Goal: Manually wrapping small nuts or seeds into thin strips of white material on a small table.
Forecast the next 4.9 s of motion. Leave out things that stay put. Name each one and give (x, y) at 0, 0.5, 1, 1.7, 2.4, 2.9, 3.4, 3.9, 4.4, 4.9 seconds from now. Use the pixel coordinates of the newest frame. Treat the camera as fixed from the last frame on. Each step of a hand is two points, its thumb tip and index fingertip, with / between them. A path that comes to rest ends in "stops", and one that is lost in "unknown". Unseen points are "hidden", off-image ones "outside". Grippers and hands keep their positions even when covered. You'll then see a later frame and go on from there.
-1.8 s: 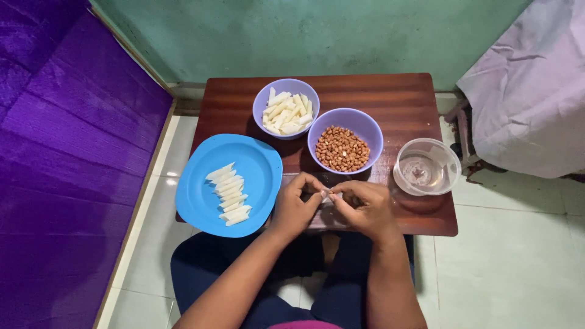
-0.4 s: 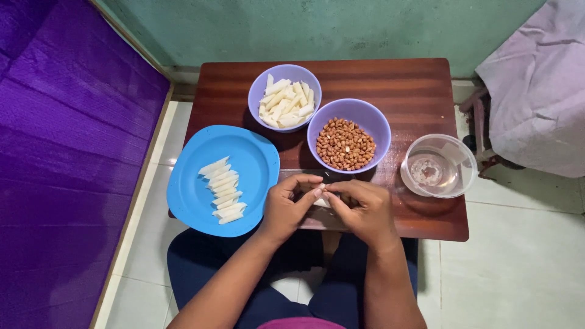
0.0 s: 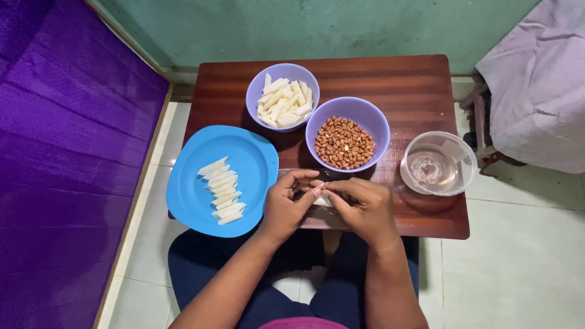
left hand: (321, 192)/(318, 176) (321, 192)/(319, 177) (321, 193)/(319, 182) (327, 195)/(322, 181) (319, 199)/(321, 181) (324, 196)/(321, 181) (323, 192)/(316, 183) (321, 189)/(316, 184) (320, 191)/(314, 187) (321, 193)/(315, 190)

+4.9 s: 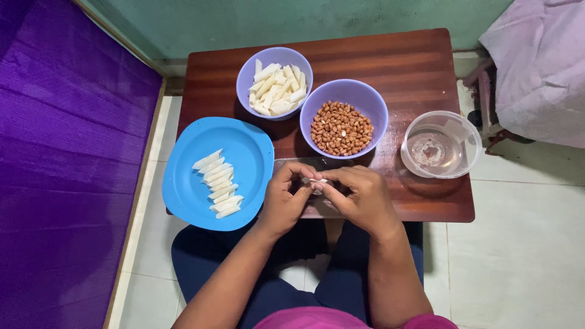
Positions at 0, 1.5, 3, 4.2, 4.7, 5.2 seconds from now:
left hand: (318, 184)/(311, 180) (322, 190)/(312, 169) (324, 190)/(313, 168) (325, 187)/(313, 170) (324, 186)/(312, 172) (324, 186)/(311, 174)

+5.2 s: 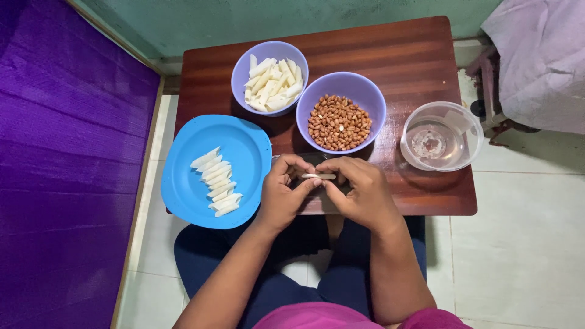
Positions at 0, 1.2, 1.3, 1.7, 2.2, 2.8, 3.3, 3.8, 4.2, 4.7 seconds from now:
left hand: (322, 181)/(308, 169) (318, 183)/(308, 166) (318, 182)/(307, 163) (319, 182)/(306, 163) (320, 182)/(307, 166) (314, 183)/(306, 167) (320, 179)/(308, 164) (319, 180)/(309, 166) (318, 181)/(308, 167) (315, 178)/(301, 152)

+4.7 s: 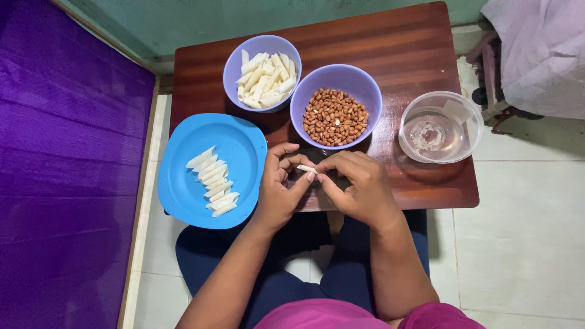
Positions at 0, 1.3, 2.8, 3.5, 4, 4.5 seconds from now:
small white wrapper piece: (308, 169) (312, 171) (313, 179) stops
left hand: (311, 175)/(296, 149) (313, 178)/(290, 143) (316, 182)/(303, 153) stops
right hand: (319, 174)/(319, 172) (320, 180)/(311, 161) (318, 177)/(317, 174) stops

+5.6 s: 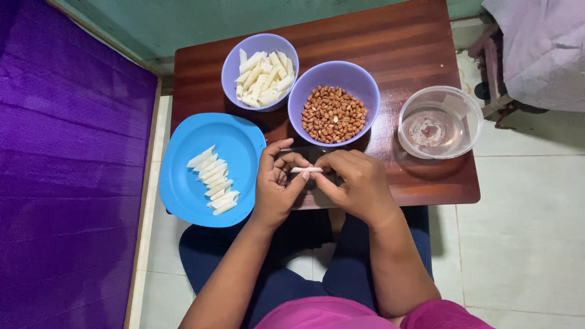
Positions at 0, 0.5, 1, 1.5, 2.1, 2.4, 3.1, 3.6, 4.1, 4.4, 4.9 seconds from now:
small white wrapper piece: (307, 170) (311, 171) (312, 175) (312, 175) (312, 175) (312, 174) (316, 179) stops
left hand: (309, 173)/(290, 140) (309, 172)/(297, 143) (309, 174)/(299, 156) (311, 174)/(300, 159) (311, 174)/(301, 161) (311, 174)/(301, 161) (311, 176)/(299, 164) (314, 177)/(299, 170) (313, 176)/(297, 172) (310, 175)/(295, 167) (312, 176)/(296, 173)
right hand: (313, 174)/(319, 170) (314, 173)/(317, 168) (315, 173)/(315, 171) (317, 171)/(316, 173) (314, 174)/(315, 176) (315, 178)/(316, 181) (316, 176)/(312, 171) (317, 177)/(315, 181) (316, 183)/(317, 185) (310, 184)/(311, 165) (316, 177)/(313, 176)

